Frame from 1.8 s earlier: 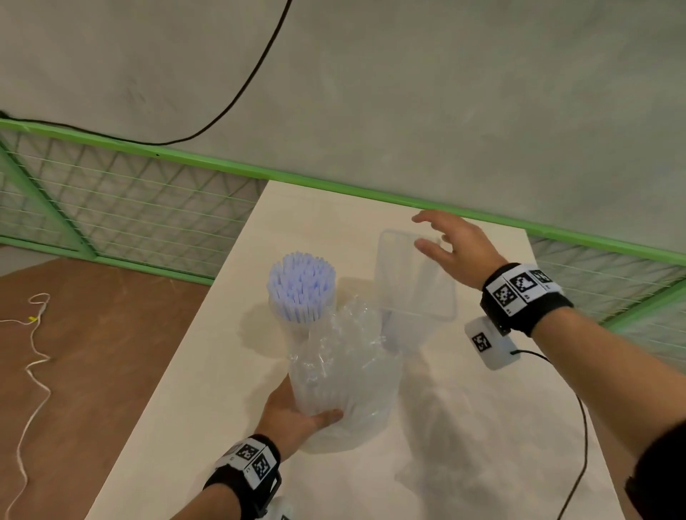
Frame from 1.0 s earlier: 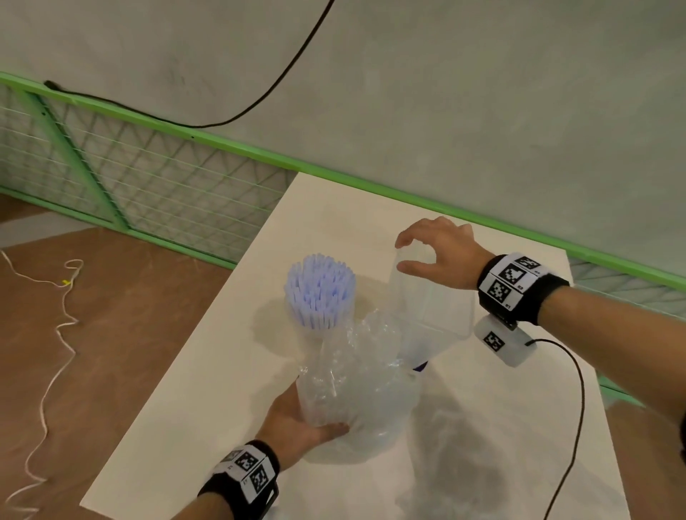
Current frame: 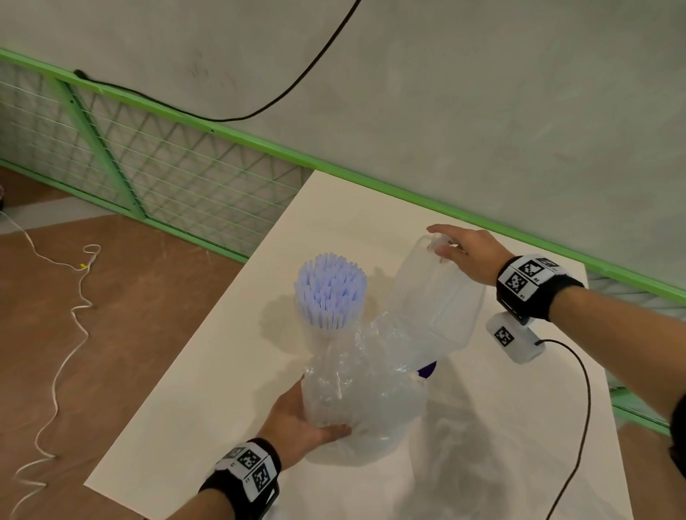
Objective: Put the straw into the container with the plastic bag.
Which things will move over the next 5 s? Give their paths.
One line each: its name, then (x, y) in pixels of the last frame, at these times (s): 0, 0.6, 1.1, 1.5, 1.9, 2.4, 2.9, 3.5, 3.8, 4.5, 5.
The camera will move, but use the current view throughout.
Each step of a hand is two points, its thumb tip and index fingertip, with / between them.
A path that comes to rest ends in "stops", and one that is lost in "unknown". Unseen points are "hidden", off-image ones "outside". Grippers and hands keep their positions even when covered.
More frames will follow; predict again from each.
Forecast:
bundle of clear straws: (437, 292) (432, 299) (445, 323) stops
bunch of clear straws: hidden hidden hidden hidden hidden (401, 398) (405, 394) (504, 364) (566, 260) hidden hidden
left hand: (353, 432)/(336, 383) (353, 433)/(335, 388) (350, 436)/(330, 390) (347, 435)/(330, 393) (345, 435)/(329, 393) stops
right hand: (438, 245)/(429, 230) (471, 261)/(440, 245) (404, 417)/(406, 373) (399, 401)/(402, 383) (392, 397)/(396, 375) (386, 405)/(393, 387) (394, 386)/(397, 380) (555, 297)/(575, 277) (656, 186)/(678, 173) (413, 342)/(410, 316) (433, 370)/(425, 331)

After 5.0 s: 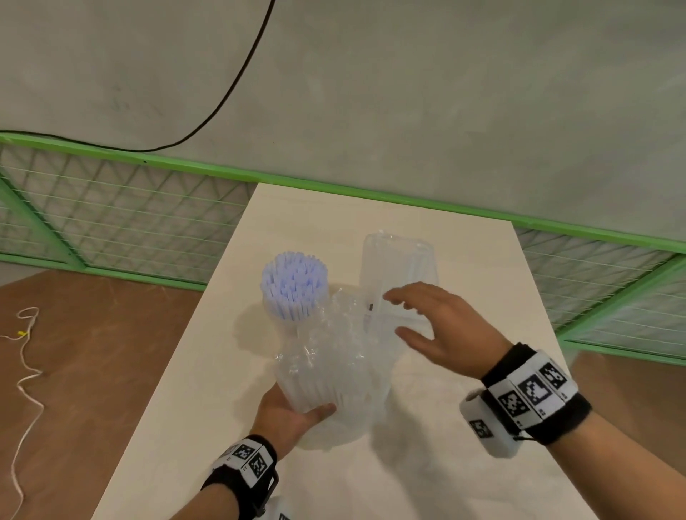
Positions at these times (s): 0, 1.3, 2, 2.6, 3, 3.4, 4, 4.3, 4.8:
bunch of clear straws: hidden hidden hidden hidden hidden hidden hidden (382, 352) (396, 336)
right hand: (397, 328)/(384, 296) (365, 356)/(369, 343) (383, 331)/(381, 311) (409, 293)/(422, 270) (385, 327)/(381, 314) (374, 349)/(374, 329) (377, 340)/(373, 320) (372, 347)/(376, 335) (396, 305)/(407, 285)

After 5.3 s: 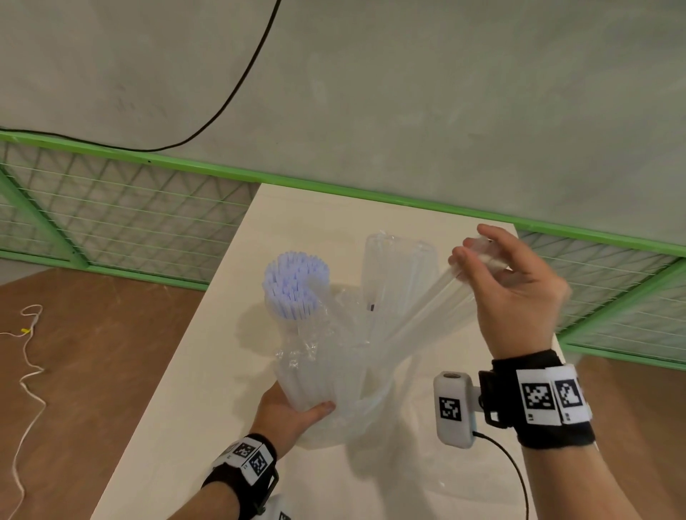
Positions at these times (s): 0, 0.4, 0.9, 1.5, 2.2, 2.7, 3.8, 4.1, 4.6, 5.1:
bunch of clear straws: (434, 309) (456, 284) (496, 198) (438, 204) hidden hidden hidden hidden hidden hidden
single clear straw: hidden hidden (390, 449) (390, 449) (390, 449) (390, 449) (390, 449) (390, 431) (387, 383) (423, 266)
right hand: (462, 252)/(479, 231) (491, 227)/(509, 208) (554, 119)/(578, 104) (466, 132)/(475, 119) (404, 236)/(393, 223) (354, 359)/(340, 330) (412, 380)/(385, 381) outside (401, 392)/(390, 358) (431, 256)/(426, 226)

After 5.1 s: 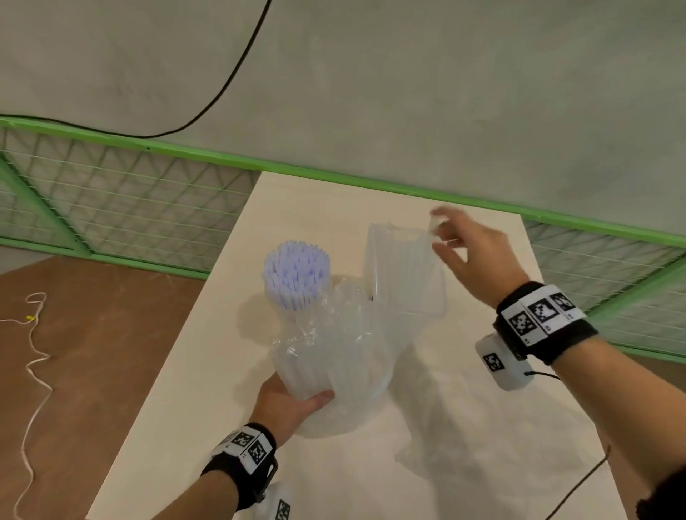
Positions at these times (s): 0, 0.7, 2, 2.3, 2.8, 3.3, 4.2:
bunch of clear straws: hidden hidden hidden hidden hidden (374, 331) (390, 327)
right hand: (435, 247)/(431, 215) (378, 248)/(376, 228) (395, 299)/(376, 272) (352, 376)/(368, 281) (359, 339)/(366, 305) (368, 321)/(367, 307) (386, 289)/(392, 275)

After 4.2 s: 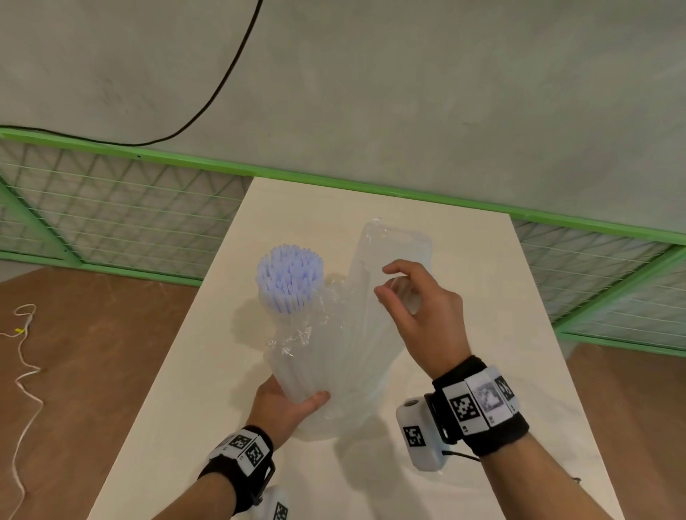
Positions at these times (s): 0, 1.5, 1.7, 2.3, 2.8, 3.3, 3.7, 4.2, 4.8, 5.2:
bundle of clear straws: (386, 257) (386, 257) (386, 257) (382, 265) (375, 270) (383, 271) stops
bunch of clear straws: (384, 327) (459, 227) (423, 262) hidden hidden hidden hidden hidden hidden hidden
bunch of clear straws: hidden hidden hidden hidden hidden hidden hidden hidden (360, 347) (374, 340)
right hand: (379, 289)/(384, 275) (506, 152)/(516, 142) (427, 210)/(425, 201) (375, 280)/(372, 217) (361, 257)/(355, 221) (365, 248)/(354, 228) (361, 332)/(358, 273) (326, 361)/(345, 309) (350, 338)/(345, 326) (363, 325)/(364, 315)

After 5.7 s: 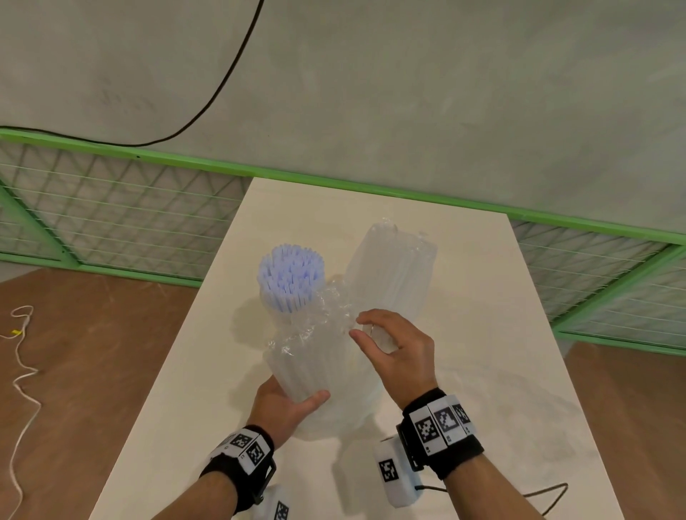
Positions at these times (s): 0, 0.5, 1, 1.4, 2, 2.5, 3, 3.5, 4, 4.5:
bunch of clear straws: (375, 343) (390, 327) (480, 220) (408, 276) hidden hidden hidden hidden hidden hidden
left hand: (327, 395)/(311, 377) (326, 395)/(310, 380) (326, 395)/(309, 378) (327, 395)/(308, 380) (327, 395)/(307, 377) (327, 394)/(310, 379) (327, 403)/(316, 377) (322, 395)/(312, 383) (324, 394)/(315, 376) (316, 385)/(313, 381)
right hand: (356, 332)/(361, 323) (402, 280)/(408, 268) (540, 136)/(557, 126) (400, 245)/(405, 217) (384, 257)/(385, 221) (373, 286)/(361, 253) (313, 391)/(341, 300) (308, 374)/(319, 327) (297, 391)/(316, 336) (300, 379)/(314, 334)

